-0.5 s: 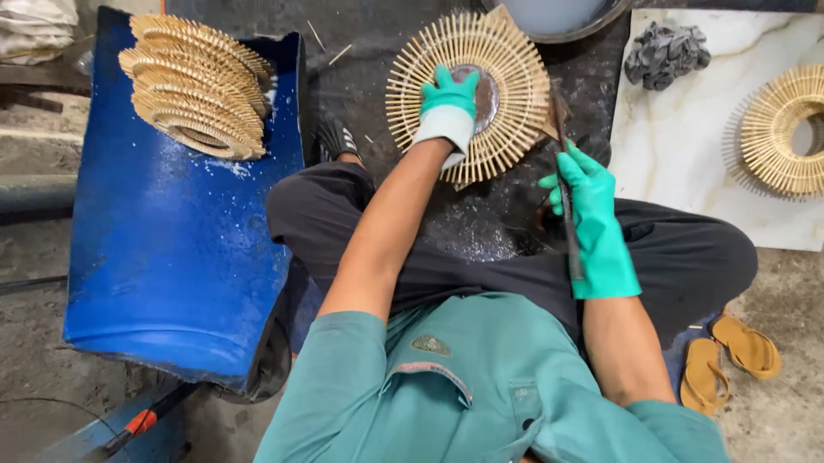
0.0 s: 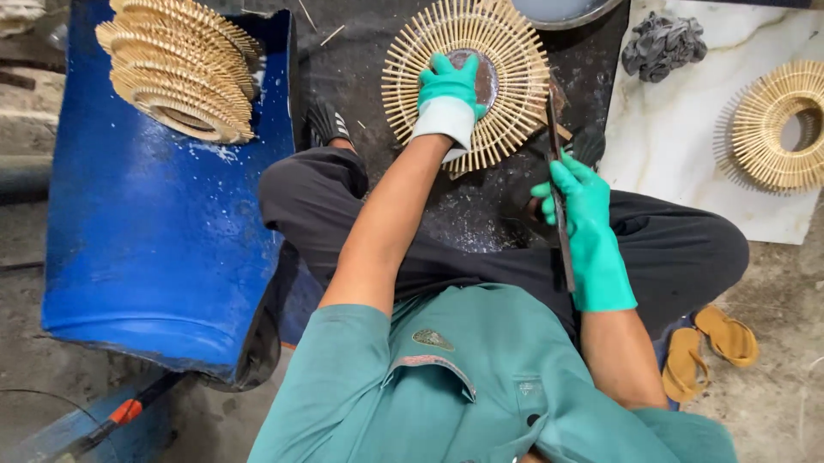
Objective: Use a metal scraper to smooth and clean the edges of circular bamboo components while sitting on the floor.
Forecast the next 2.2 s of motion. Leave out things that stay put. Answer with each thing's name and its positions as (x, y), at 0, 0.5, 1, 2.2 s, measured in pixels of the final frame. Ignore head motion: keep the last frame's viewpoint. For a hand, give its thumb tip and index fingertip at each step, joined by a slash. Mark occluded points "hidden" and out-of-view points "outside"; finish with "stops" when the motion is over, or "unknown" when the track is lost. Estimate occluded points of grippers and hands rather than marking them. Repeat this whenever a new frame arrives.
left hand: (481, 116)/(476, 57) (481, 113)/(474, 54) (472, 124)/(457, 65) (458, 128)/(467, 64)

